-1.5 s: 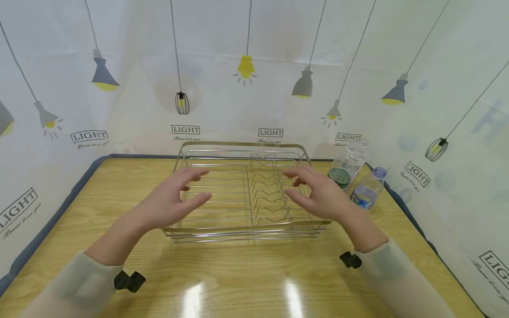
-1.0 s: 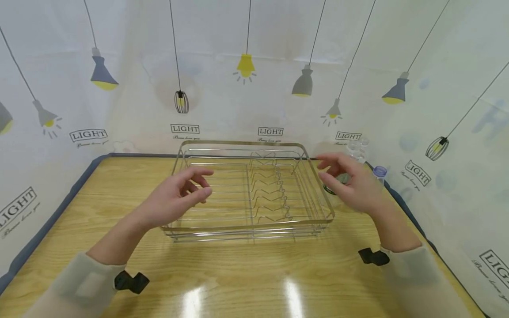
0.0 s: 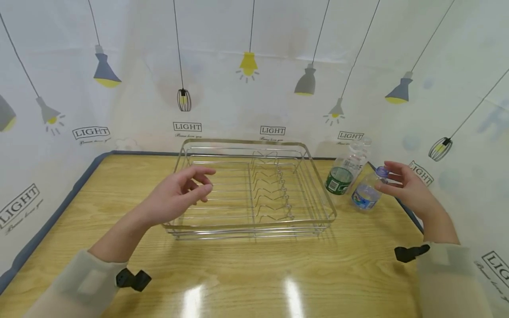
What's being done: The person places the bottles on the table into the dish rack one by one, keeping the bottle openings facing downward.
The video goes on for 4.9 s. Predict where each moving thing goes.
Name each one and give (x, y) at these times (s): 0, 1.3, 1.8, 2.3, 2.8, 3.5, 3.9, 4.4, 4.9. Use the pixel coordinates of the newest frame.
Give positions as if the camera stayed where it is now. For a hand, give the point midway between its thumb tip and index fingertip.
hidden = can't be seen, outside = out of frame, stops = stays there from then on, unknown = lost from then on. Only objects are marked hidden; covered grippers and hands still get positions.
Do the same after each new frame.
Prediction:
small clear bottle with blue label: (370, 189) (382, 173) (386, 155) (360, 152) (318, 156) (272, 169) (257, 179) (250, 187) (247, 184)
left hand: (217, 180) (216, 184) (217, 185) (217, 185) (221, 184) (237, 178) (242, 179) stops
right hand: (374, 171) (375, 171) (385, 155) (359, 153) (319, 158) (274, 170) (262, 178) (254, 186) (258, 183)

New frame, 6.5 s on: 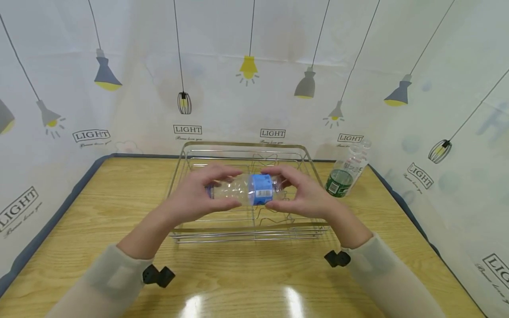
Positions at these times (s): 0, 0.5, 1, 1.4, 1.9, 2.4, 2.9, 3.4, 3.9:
small clear bottle with blue label: (246, 190) (245, 192) (244, 189) (243, 179) (243, 171) (243, 173) (244, 172) stops
left hand: (243, 188) (247, 192) (245, 188) (242, 180) (240, 173) (241, 173) (244, 173) (244, 173) (231, 175)
right hand: (265, 188) (263, 187) (265, 181) (268, 176) (265, 175) (258, 170) (251, 168) stops

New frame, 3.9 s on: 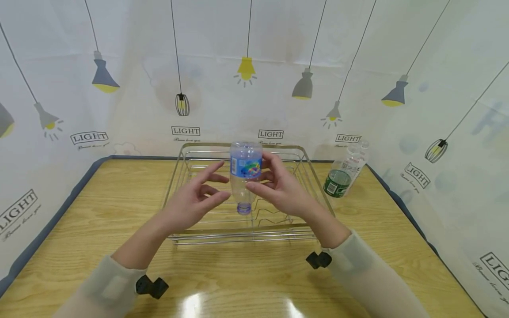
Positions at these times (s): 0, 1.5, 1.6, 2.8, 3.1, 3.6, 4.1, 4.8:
small clear bottle with blue label: (246, 175) (247, 169) (247, 169) (216, 124) (210, 125) (199, 131) (201, 144) (198, 158)
left hand: (229, 176) (173, 206) stops
right hand: (251, 168) (252, 163) (251, 162) (223, 119) (216, 120) (205, 124) (208, 138) (205, 152)

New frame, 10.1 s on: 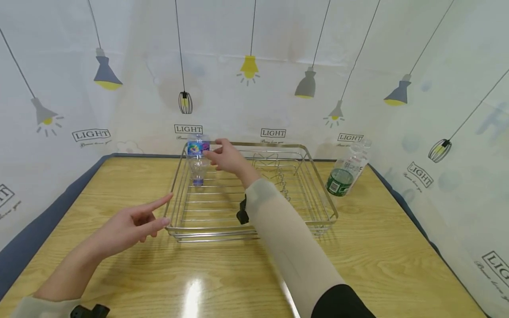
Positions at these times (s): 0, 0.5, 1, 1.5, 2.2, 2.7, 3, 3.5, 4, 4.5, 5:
clear bottle with green label: (344, 175) (344, 175) (344, 175) (344, 175) (344, 175) (344, 175) (344, 175) (345, 175) (347, 169) (357, 154) (351, 148)
right hand: (213, 146) (217, 128) (253, 129) (295, 151) (362, 141) (356, 157) (350, 163) (342, 167) (349, 159) (360, 145) (354, 136)

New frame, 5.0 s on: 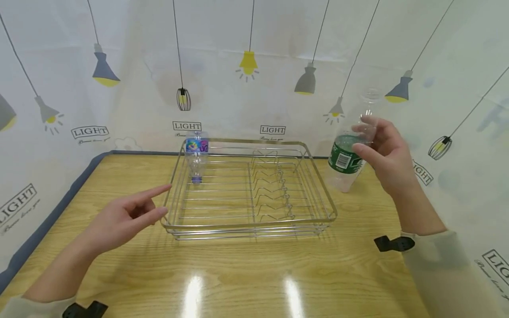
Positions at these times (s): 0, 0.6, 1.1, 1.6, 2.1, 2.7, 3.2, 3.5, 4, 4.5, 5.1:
clear bottle with green label: (350, 147) (291, 162) (256, 173) (249, 178) (244, 175) (241, 179) (240, 179) (241, 178) (238, 187) stops
left hand: (175, 196) (214, 187) (242, 162) (247, 159) (233, 159) (217, 171) (214, 172) (209, 170) (227, 189) (231, 191) (234, 190)
right hand: (353, 134) (293, 151) (258, 161) (253, 169) (259, 171) (270, 182) (272, 183) (276, 180) (272, 184) (273, 181) (275, 170)

